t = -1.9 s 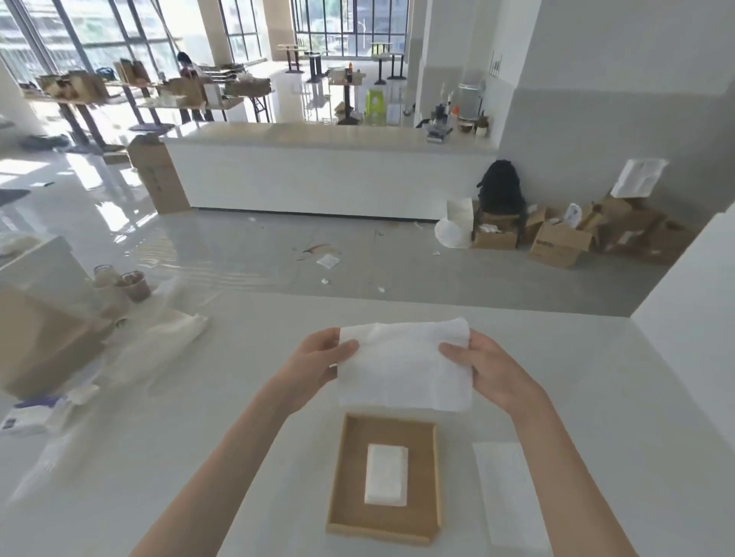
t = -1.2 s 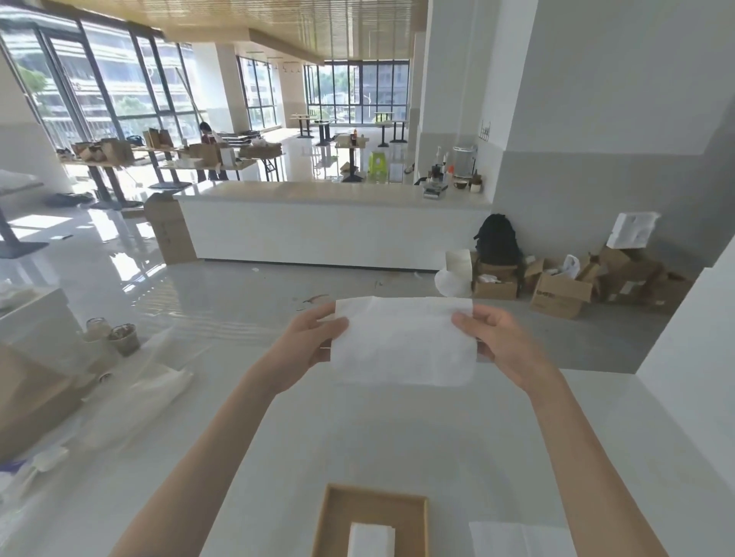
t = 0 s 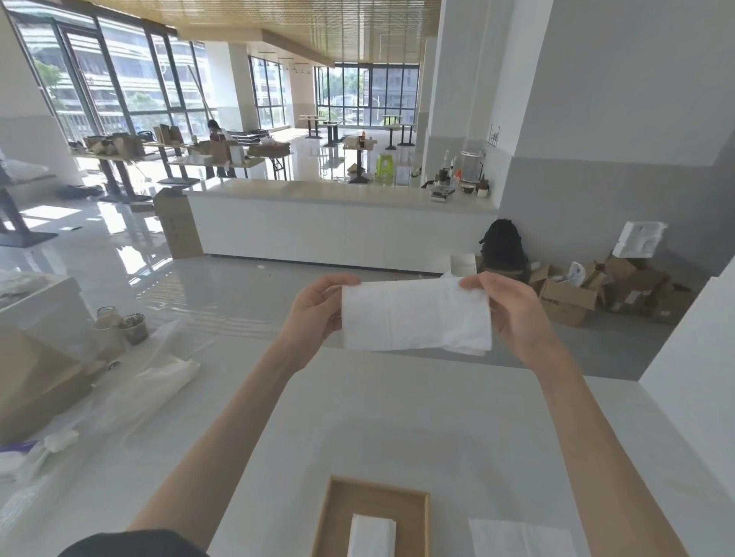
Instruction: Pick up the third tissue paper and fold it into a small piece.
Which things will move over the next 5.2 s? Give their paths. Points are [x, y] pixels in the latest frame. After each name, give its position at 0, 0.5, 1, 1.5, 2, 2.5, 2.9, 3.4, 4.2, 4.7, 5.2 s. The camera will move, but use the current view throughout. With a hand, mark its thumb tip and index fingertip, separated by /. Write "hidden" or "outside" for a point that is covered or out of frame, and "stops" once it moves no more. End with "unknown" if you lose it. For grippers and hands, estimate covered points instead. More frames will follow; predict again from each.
white tissue paper: [416, 316] [407, 315] [424, 350] [403, 332] [403, 323] [416, 333] [414, 331] [409, 320] [409, 317] [397, 323] [396, 358]
left hand: [348, 291]/[358, 285] [335, 292]/[341, 284] [418, 331]/[427, 344] [385, 304]/[401, 309] [372, 305]/[381, 299] [368, 290]/[382, 298] [387, 313]/[388, 304] [382, 314]/[383, 309] [362, 290]/[382, 300] [374, 308]/[373, 309] [402, 362]/[417, 353]
right hand: [479, 280]/[461, 287] [450, 287]/[451, 252] [414, 302]/[385, 261] [420, 306]/[413, 307] [424, 305]/[416, 295] [442, 294]/[433, 295] [462, 280]/[443, 281] [432, 307]/[446, 274] [440, 310]/[429, 313] [424, 304]/[419, 291] [387, 315]/[369, 288]

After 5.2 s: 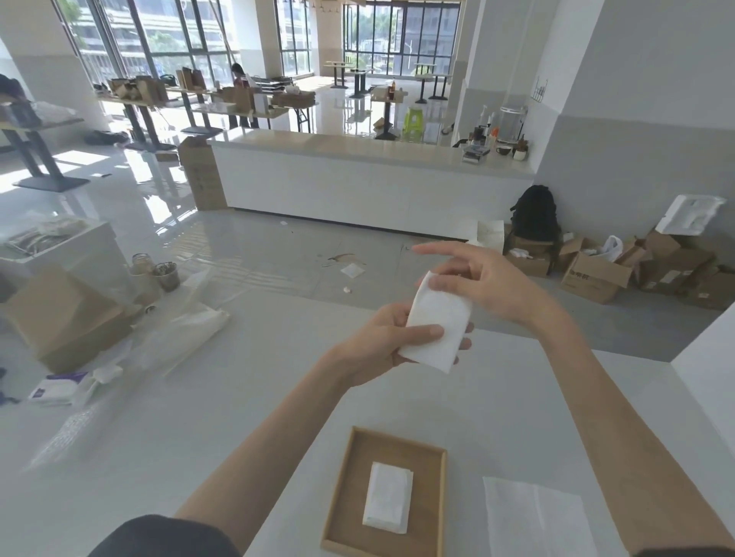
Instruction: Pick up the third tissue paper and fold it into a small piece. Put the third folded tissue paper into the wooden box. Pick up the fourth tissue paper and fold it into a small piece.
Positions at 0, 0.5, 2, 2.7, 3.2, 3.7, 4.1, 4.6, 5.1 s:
white tissue paper: [438, 323] [423, 321] [390, 499] stops
white tissue paper: [537, 521] [537, 521] [537, 521] [537, 521] [564, 527] [573, 523] [535, 454] [439, 378] [407, 321]
left hand: [444, 328]/[459, 320] [435, 337]/[447, 299] [374, 503]/[384, 476] [370, 515]/[381, 477] [514, 481]/[512, 470] [536, 500]/[530, 494] [490, 434]/[479, 434] [381, 354]/[378, 347] [353, 290]/[366, 283]
right hand: [431, 278]/[414, 249] [443, 291]/[406, 263] [401, 501]/[396, 482] [396, 504]/[398, 477] outside outside [539, 480]/[539, 466] [465, 359]/[457, 352] [465, 297]/[453, 291]

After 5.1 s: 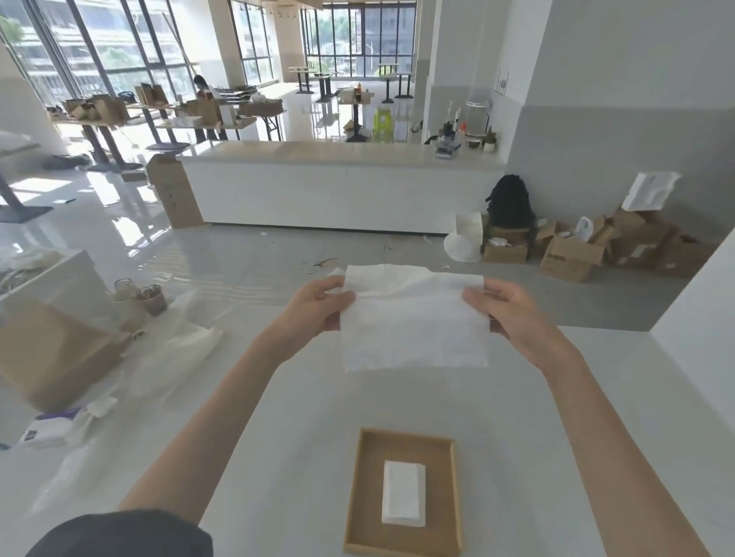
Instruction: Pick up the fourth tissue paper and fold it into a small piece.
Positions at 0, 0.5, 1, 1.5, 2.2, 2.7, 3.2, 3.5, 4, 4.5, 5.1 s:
white tissue paper: [415, 318] [443, 277] [426, 270] [441, 284] [426, 282] [433, 286] [442, 288] [448, 286] [446, 282] [444, 278] [440, 285]
left hand: [355, 294]/[367, 287] [356, 266]/[373, 265] [349, 243]/[364, 238] [402, 287]/[389, 253] [415, 250]/[422, 255] [390, 259]/[405, 259] [396, 259]/[414, 255] [409, 247]/[420, 251] [422, 267]/[413, 242] [415, 277]/[418, 267] [396, 271]/[402, 257]
right hand: [463, 290]/[451, 285] [499, 255]/[497, 257] [497, 239]/[470, 243] [446, 244]/[425, 214] [447, 259]/[438, 264] [454, 249]/[445, 243] [469, 249]/[462, 248] [487, 233]/[463, 244] [455, 273]/[458, 242] [455, 272]/[450, 254] [459, 276]/[449, 267]

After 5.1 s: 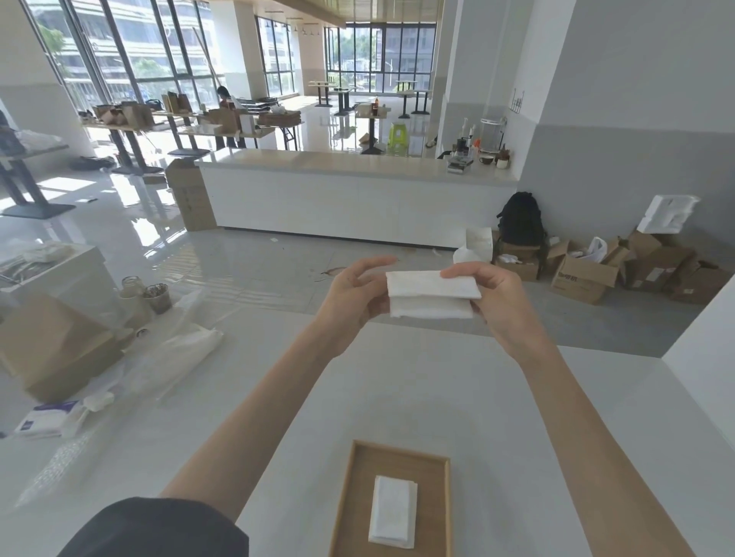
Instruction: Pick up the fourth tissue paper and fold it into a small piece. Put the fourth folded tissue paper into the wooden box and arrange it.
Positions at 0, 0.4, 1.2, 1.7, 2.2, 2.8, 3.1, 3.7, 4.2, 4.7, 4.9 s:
white tissue paper: [433, 294] [423, 298] [403, 367] [377, 343] [388, 307] [423, 299] [424, 289] [396, 330] [389, 418] [392, 401] [394, 403]
left hand: [390, 278]/[397, 265] [391, 287]/[398, 286] [412, 352]/[432, 362] [395, 359]/[409, 330] [401, 330]/[417, 299] [419, 284]/[429, 288] [417, 299]/[422, 264] [389, 366]/[391, 313] [368, 536]/[383, 486] [379, 520]/[385, 475] [374, 522]/[383, 473]
right hand: [454, 287]/[443, 276] [451, 288]/[435, 279] [409, 317]/[410, 282] [386, 339]/[366, 308] [420, 284]/[405, 285] [438, 294]/[439, 261] [440, 284]/[432, 271] [413, 361]/[412, 320] [407, 536]/[400, 496] [404, 528]/[405, 493] [403, 527]/[405, 494]

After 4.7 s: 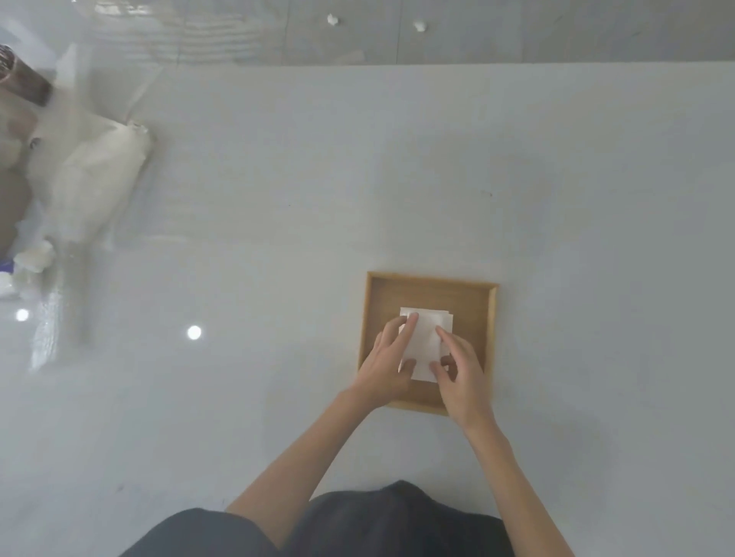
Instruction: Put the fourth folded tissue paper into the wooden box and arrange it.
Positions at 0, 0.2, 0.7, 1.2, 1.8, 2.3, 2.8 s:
shallow wooden box: [426, 343] [426, 343] [426, 343] [426, 343] [426, 343] [427, 347] [430, 312]
left hand: [407, 362]/[412, 314] [402, 361]/[409, 310] [408, 358]/[407, 311] [410, 350]/[399, 308] [409, 341]/[392, 314] [371, 357]/[358, 342] [366, 328]/[366, 316]
right hand: [437, 366]/[437, 331] [436, 364]/[437, 330] [433, 365]/[438, 335] [448, 353]/[457, 332] [446, 355]/[457, 333] [483, 371]/[497, 362] [494, 332]/[499, 322]

